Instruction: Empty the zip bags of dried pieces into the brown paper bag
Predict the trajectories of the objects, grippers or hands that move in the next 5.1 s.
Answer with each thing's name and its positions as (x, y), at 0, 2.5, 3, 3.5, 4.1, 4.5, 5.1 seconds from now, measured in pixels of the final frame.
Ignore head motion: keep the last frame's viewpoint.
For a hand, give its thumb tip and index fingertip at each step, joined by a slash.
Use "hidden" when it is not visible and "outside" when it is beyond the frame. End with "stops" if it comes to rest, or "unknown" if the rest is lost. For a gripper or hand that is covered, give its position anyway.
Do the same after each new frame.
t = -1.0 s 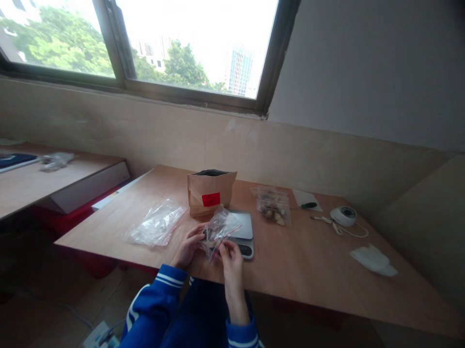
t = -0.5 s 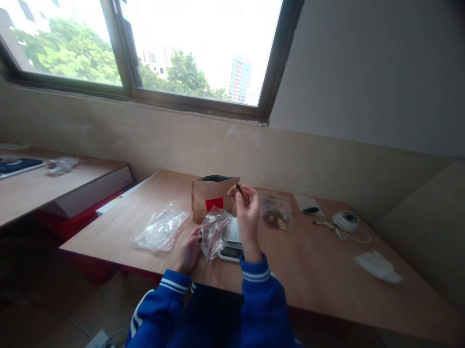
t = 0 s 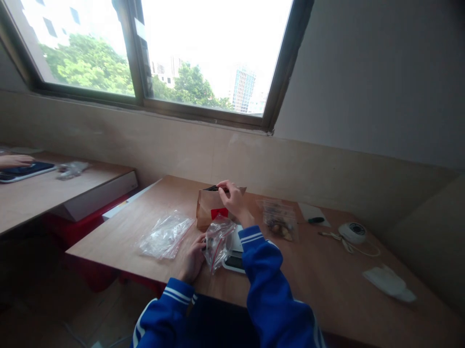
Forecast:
clear zip bag with red seal: (219, 242) (215, 246) (215, 246) (220, 240) (218, 250) (211, 249) (181, 228)
left hand: (206, 244)/(212, 234) (206, 238)/(208, 240) (207, 238)/(209, 241) (206, 235)/(214, 236) (206, 229)/(211, 233) (201, 223)/(205, 231) (173, 242)/(175, 238)
right hand: (220, 189)/(216, 189) (233, 183)/(237, 176) (231, 190)/(228, 186) (232, 255)/(243, 253) (225, 263)/(227, 256) (222, 263)/(222, 262) (230, 260)/(226, 260)

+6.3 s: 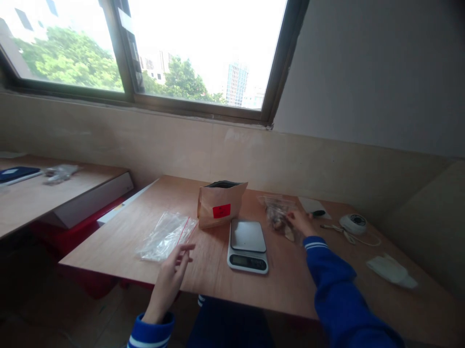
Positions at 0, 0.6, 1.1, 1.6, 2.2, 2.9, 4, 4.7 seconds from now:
clear zip bag with red seal: hidden (254, 264) (251, 281) (254, 288) (253, 297) (257, 296) (258, 279) (241, 279)
left hand: (191, 252)/(195, 247) (258, 264)/(259, 274) (247, 267)/(250, 280) (246, 271)/(246, 288) (240, 270)/(238, 287) (242, 271)/(241, 286) (239, 268)/(246, 261) (229, 269)/(229, 263)

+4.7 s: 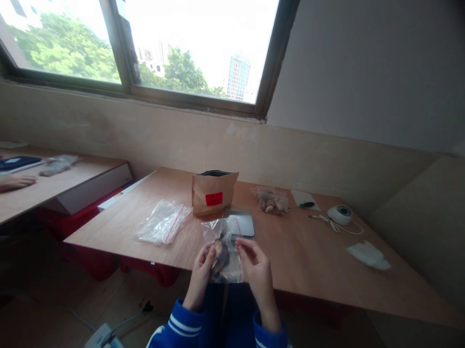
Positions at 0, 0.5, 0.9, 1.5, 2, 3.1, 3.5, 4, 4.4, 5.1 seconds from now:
clear zip bag with red seal: (224, 250) (218, 240) (216, 232) (214, 232) stops
brown dried piece with dark end: hidden (218, 237) (221, 232) (233, 178) (210, 173) (212, 171) (213, 173) (216, 175) (219, 173) hidden
left hand: (216, 247)/(219, 244) (210, 237)/(213, 234) (210, 227)/(213, 226) unknown
right hand: (240, 246)/(236, 242) (217, 241)/(218, 227) (217, 233)/(221, 224) (234, 181)/(239, 175) (218, 176)/(208, 175) (217, 169)/(216, 168) (216, 172)/(216, 176) (211, 177)/(210, 173) (215, 175)/(216, 169) (211, 174)/(208, 174)

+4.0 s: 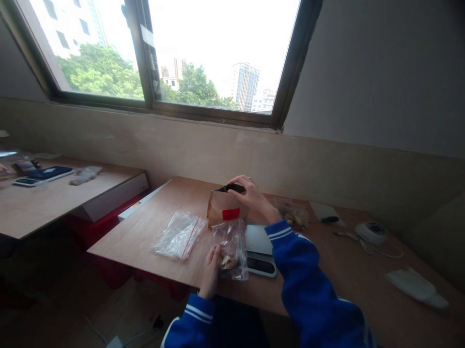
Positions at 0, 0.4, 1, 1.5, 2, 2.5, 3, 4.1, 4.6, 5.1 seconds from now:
long tan dried slice: hidden hidden hidden hidden hidden (227, 259) (225, 257) (242, 239) (244, 180) (239, 185)
right hand: (229, 190)/(228, 185) (233, 188)/(234, 182) (230, 187)/(226, 187) (245, 220)/(242, 221) (235, 262)/(221, 247) (231, 272)/(223, 253) (228, 272)/(219, 252) (241, 245)/(238, 234) (243, 182)/(245, 176) (238, 187)/(236, 178)

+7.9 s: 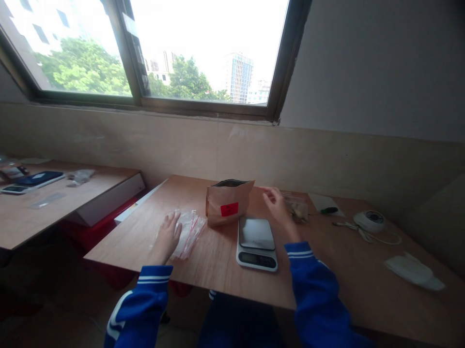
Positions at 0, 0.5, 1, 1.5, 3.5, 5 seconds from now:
clear zip bag with red seal: (295, 208) (285, 206) (293, 210) (256, 264) (236, 260) (226, 250)
left hand: (181, 225)/(180, 215) (189, 227)/(186, 219) (203, 234)/(206, 232) (250, 263)/(257, 267) (222, 243)/(224, 237) (216, 234)/(222, 235)
right hand: (266, 195)/(260, 190) (293, 203)/(288, 198) (298, 207)/(298, 207) (259, 261)/(253, 260) (245, 259)/(240, 248) (229, 241)/(227, 233)

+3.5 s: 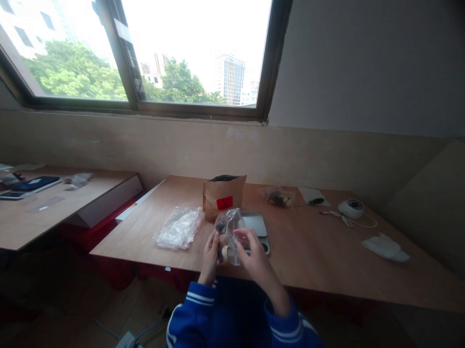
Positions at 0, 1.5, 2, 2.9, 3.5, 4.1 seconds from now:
brown dried piece: hidden (229, 227) (236, 212) hidden hidden hidden
pale dried piece with dark edge: hidden hidden hidden hidden (227, 236) (232, 170)
right hand: (239, 242)/(235, 232) (225, 230)/(223, 223) (241, 208)/(238, 207) (236, 197)/(229, 197) (231, 242)/(225, 232) (234, 173)/(234, 170)

